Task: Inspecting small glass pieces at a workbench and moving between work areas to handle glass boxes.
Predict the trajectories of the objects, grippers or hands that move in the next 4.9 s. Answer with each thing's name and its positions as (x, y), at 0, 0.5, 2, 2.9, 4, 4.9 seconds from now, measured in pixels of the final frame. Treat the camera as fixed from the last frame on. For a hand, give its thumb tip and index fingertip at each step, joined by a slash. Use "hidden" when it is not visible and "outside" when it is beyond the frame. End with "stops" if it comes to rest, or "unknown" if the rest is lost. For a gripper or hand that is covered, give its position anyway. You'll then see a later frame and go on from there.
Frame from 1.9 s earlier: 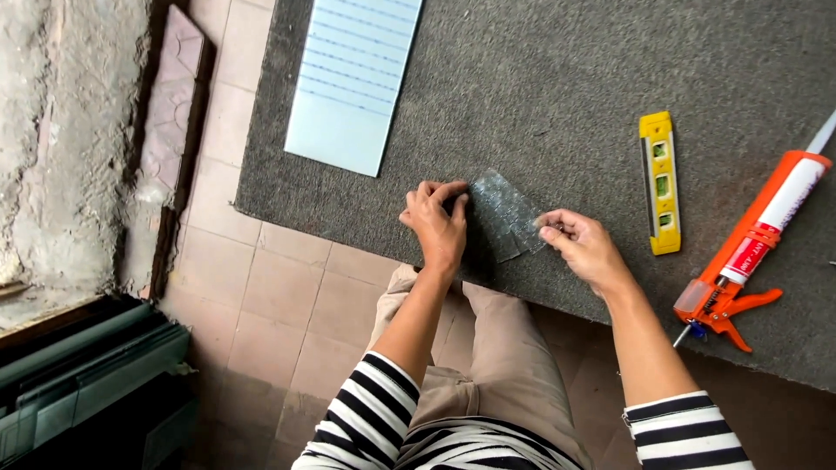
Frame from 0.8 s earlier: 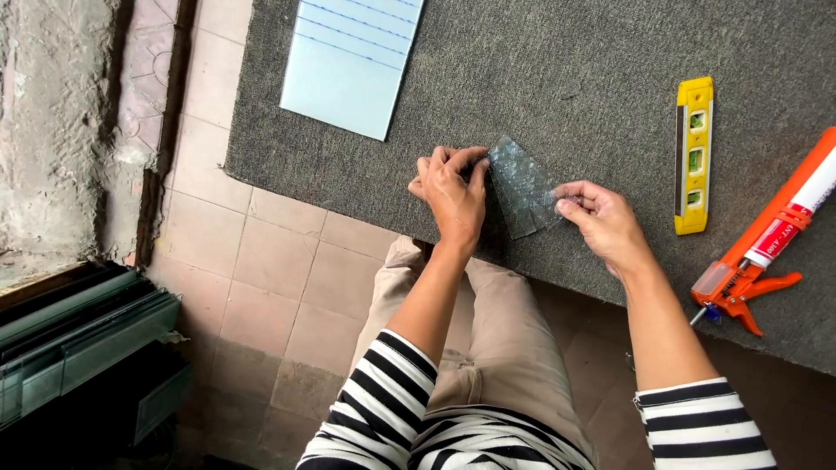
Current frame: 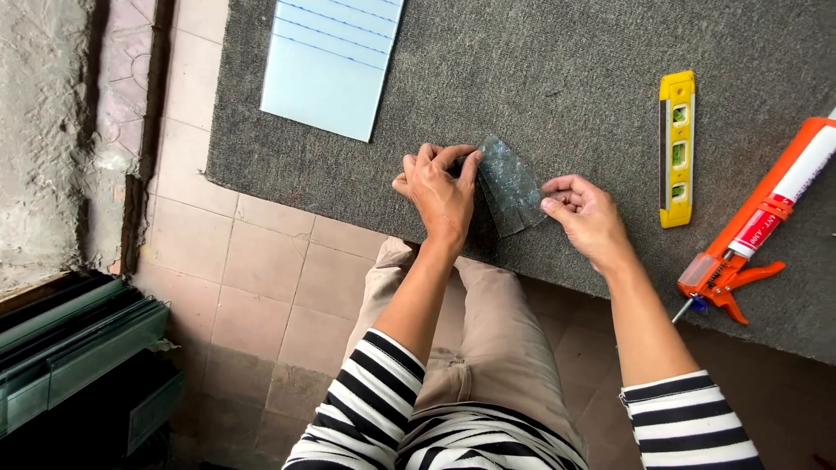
right hand: (545, 203)/(544, 183) (548, 199)/(546, 188) (545, 201)/(545, 191) (552, 207)/(559, 184) (538, 216)/(546, 185) (528, 217)/(527, 195)

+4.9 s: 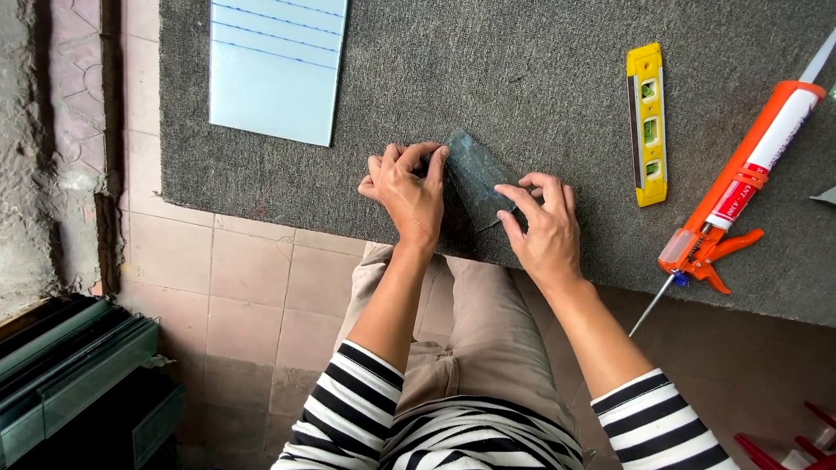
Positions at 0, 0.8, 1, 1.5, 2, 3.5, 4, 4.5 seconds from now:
left hand: (447, 148)/(439, 150) (432, 152)/(431, 148) (433, 155)/(431, 148) (435, 156)/(428, 146) (428, 163)/(423, 156) (418, 161)/(438, 157) (417, 158)/(432, 157) (412, 154)/(432, 152)
right hand: (503, 213)/(499, 191) (514, 211)/(517, 190) (501, 204)/(503, 184) (493, 198)/(501, 166) (489, 208)/(530, 167) (539, 211)/(567, 182) (514, 220)/(532, 194) (510, 223)/(530, 198)

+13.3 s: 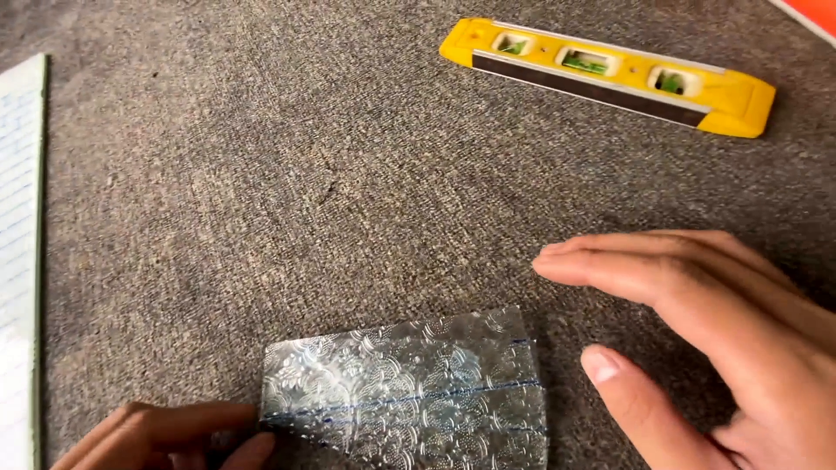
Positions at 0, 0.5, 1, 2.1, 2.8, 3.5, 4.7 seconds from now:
fanned stack of small patterned glass pieces: (411, 394) (411, 394) (411, 394) (408, 438) (463, 465) outside outside

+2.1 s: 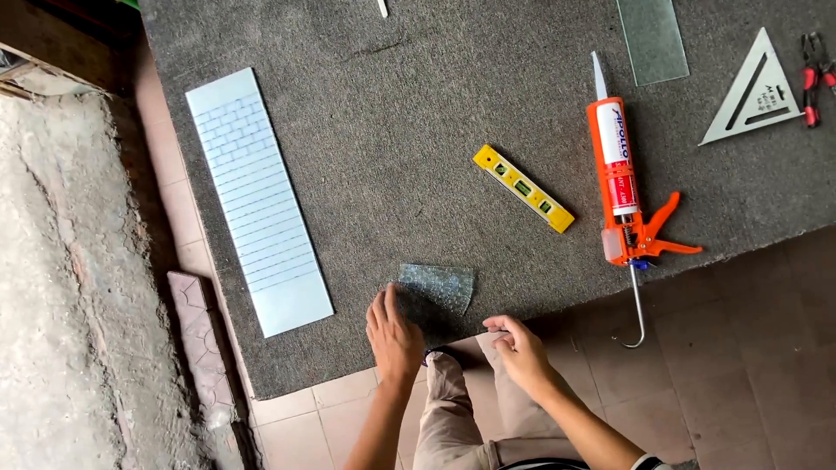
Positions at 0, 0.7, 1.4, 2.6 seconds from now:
fanned stack of small patterned glass pieces: (438, 291) (447, 299) (450, 306) (443, 320)
left hand: (404, 329)/(389, 286) (418, 344)/(412, 317) (419, 343)/(413, 314) (415, 326)/(407, 326)
right hand: (503, 343)/(485, 327) (512, 346)/(501, 325) (491, 345)/(489, 315) (479, 343)/(474, 339)

